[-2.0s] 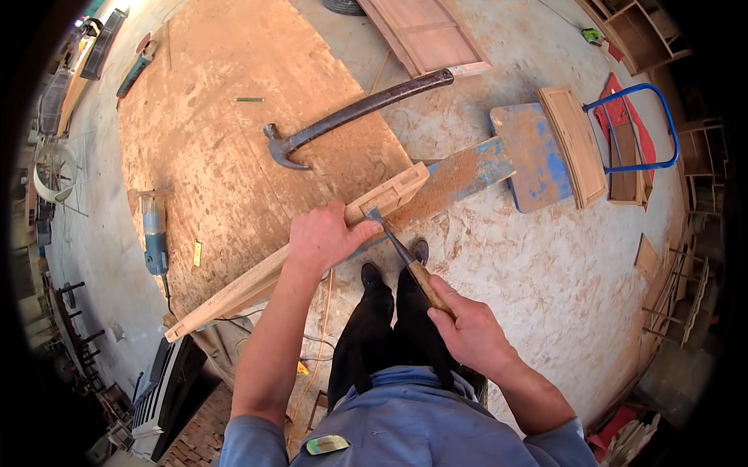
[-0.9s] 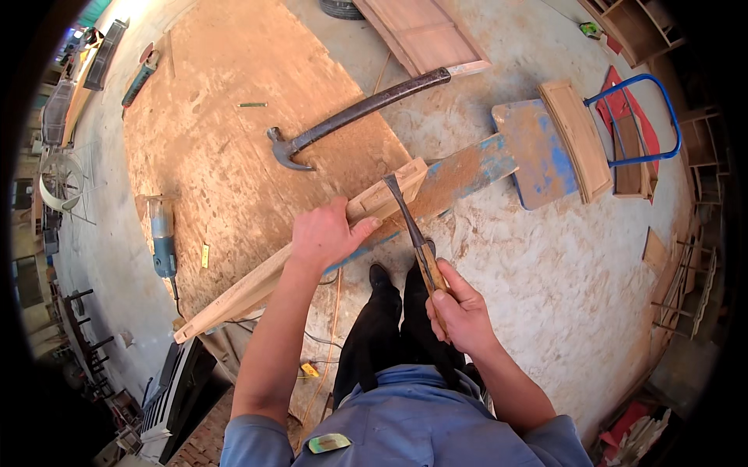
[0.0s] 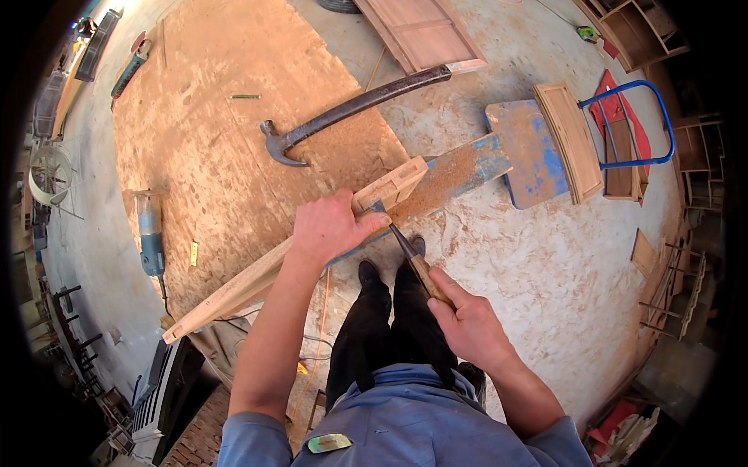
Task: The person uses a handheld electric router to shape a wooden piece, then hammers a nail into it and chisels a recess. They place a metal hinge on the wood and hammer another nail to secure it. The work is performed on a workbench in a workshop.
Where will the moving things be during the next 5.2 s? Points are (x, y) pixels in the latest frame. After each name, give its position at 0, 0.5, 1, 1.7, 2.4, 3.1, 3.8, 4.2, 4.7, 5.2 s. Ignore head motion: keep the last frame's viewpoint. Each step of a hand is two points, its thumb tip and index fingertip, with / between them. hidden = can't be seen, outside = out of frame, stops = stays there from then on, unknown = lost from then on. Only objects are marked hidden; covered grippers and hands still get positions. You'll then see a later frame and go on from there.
wood-handled chisel: (415, 258) (410, 256) (410, 255) (422, 251) (425, 250) (424, 250) (431, 245) (429, 247) (431, 246) (424, 242)
left hand: (387, 220)/(343, 212) (382, 216)/(344, 216) (377, 216)/(345, 202) (391, 215)/(347, 203) (392, 214)/(346, 208) (391, 212)/(348, 210) (384, 208)/(347, 200) (390, 211)/(350, 202) stops
right hand: (432, 303)/(434, 269) (421, 298)/(426, 267) (425, 299)/(427, 275) (442, 294)/(443, 265) (445, 295)/(445, 266) (442, 291)/(442, 265) (444, 293)/(447, 266) (447, 292)/(448, 266) (449, 290)/(449, 264) (439, 281)/(440, 258)

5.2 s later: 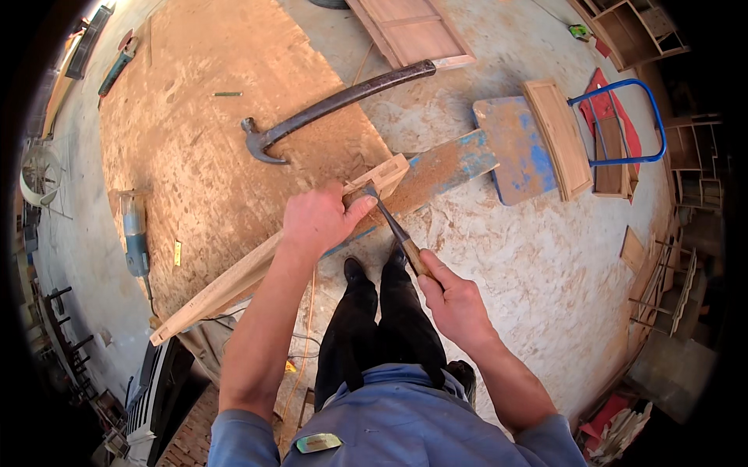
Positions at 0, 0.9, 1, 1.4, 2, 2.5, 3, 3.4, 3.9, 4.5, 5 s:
left hand: (373, 203)/(333, 205) (373, 204)/(329, 205) (374, 203)/(329, 205) (372, 203)/(333, 206) (365, 211)/(328, 197) (368, 208)/(325, 205) (367, 207)/(328, 204) (366, 215)/(326, 202) (369, 212)/(325, 207) (363, 214)/(326, 205) (365, 218)/(322, 207)

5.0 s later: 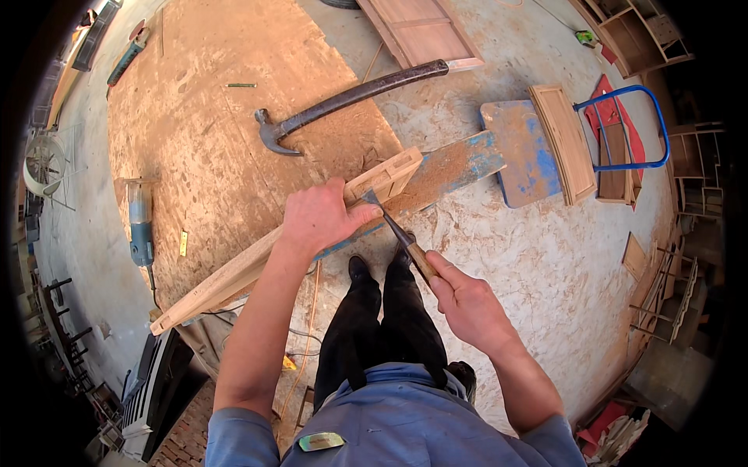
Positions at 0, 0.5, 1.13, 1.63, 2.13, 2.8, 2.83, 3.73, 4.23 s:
wood-handled chisel: (410, 245) (395, 243) (403, 248) (415, 236) (408, 236) (419, 239) (419, 238) (474, 215) (497, 229)
left hand: (377, 211)/(333, 199) (372, 206)/(333, 201) (372, 208)/(335, 198) (370, 208)/(338, 191) (363, 204)/(335, 201) (362, 202)/(336, 199) (362, 202)/(336, 199) (363, 203)/(339, 194) (350, 190)/(339, 170)
right hand: (434, 281)/(430, 258) (409, 281)/(411, 253) (422, 286)/(423, 261) (426, 284)/(428, 259) (417, 277)/(422, 251) (433, 282)/(435, 256) (434, 282)/(436, 256) (463, 269)/(469, 236) (491, 265)/(483, 251)

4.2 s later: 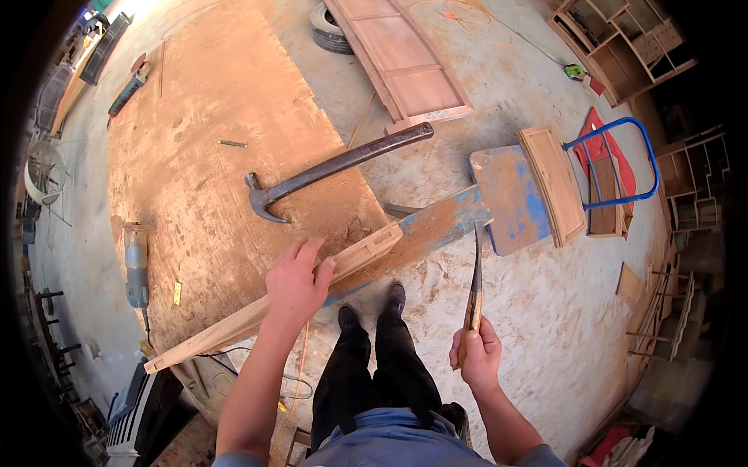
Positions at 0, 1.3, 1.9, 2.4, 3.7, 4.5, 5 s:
wood-handled chisel: (476, 292) (478, 236) (378, 183) (372, 191) stops
brass hinge: (178, 293) (176, 285) (351, 289) (353, 264) stops
left hand: (332, 260)/(323, 240) (178, 291)/(176, 290) (357, 292)/(362, 294) (354, 268)/(363, 271) (355, 261)/(371, 265) (352, 264)/(371, 268) (359, 263)/(376, 268)
right hand: (469, 327)/(462, 313) (475, 261)/(471, 265) (389, 233)/(389, 220) stops

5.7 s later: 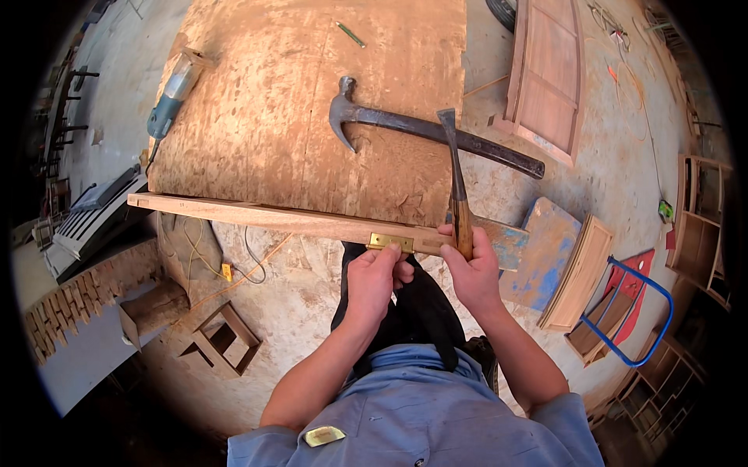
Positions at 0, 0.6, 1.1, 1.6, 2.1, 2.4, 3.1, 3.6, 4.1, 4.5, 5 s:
wood-handled chisel: (459, 193) (460, 195) (457, 196) (479, 195) (444, 217) (360, 238) (271, 161) (351, 147) (373, 143) (365, 139) (372, 144)
claw hammer: (432, 131) (432, 131) (432, 131) (432, 131) (432, 131) (432, 131) (425, 145) (549, 232) (467, 363) (438, 366) (437, 366)
brass hinge: (392, 243) (390, 245) (389, 245) (346, 238) (277, 133) stops
wooden cabinet door panel: (297, 221) (295, 225) (293, 225) (292, 222) (289, 218) (279, 220) (292, 215) stops
left hand: (393, 244)/(403, 257) (392, 245)/(401, 260) (391, 246)/(400, 259) (349, 235)/(358, 243) (285, 147)/(276, 128) (343, 232)/(361, 205) (308, 197)/(307, 178) (367, 205)/(371, 185) (377, 206)/(381, 200) (376, 201)/(381, 191) (379, 203)/(385, 195)
right hand: (442, 247)/(448, 231) (441, 250)/(448, 232) (438, 250)/(446, 233) (455, 247)/(463, 232) (449, 286)/(453, 255) (391, 291)/(399, 252) (461, 174)/(469, 166) (487, 303)/(500, 301) (446, 363)/(451, 371) (419, 370)/(426, 379) (419, 371)/(426, 378)

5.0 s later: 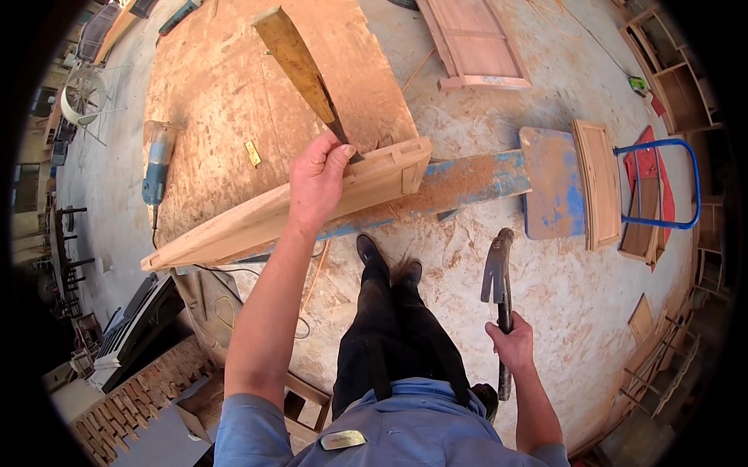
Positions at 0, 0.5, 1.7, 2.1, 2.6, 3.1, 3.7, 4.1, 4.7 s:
wood-handled chisel: (318, 99) (325, 93) (334, 119) (333, 132) (326, 116) (324, 121) (303, 100) (312, 95) (314, 101)
claw hammer: (504, 311) (514, 292) (441, 106) (442, 137) (454, 88) (439, 115) (500, 144) (507, 129) (473, 94)
left hand: (349, 144)/(351, 138) (350, 149)/(352, 140) (355, 156)/(354, 152) (354, 157)/(355, 151) (355, 156)/(355, 152) (352, 158)/(352, 154) (348, 146)/(351, 144) (354, 146)/(357, 139) (357, 149)/(359, 146)
right hand: (487, 325)/(499, 332) (493, 312)/(509, 318) (475, 214)/(492, 103) (463, 228)/(496, 117) (471, 207)/(492, 77) (480, 201)/(488, 100) (524, 227)/(542, 154) (530, 217)/(547, 146) (504, 181)/(520, 87)

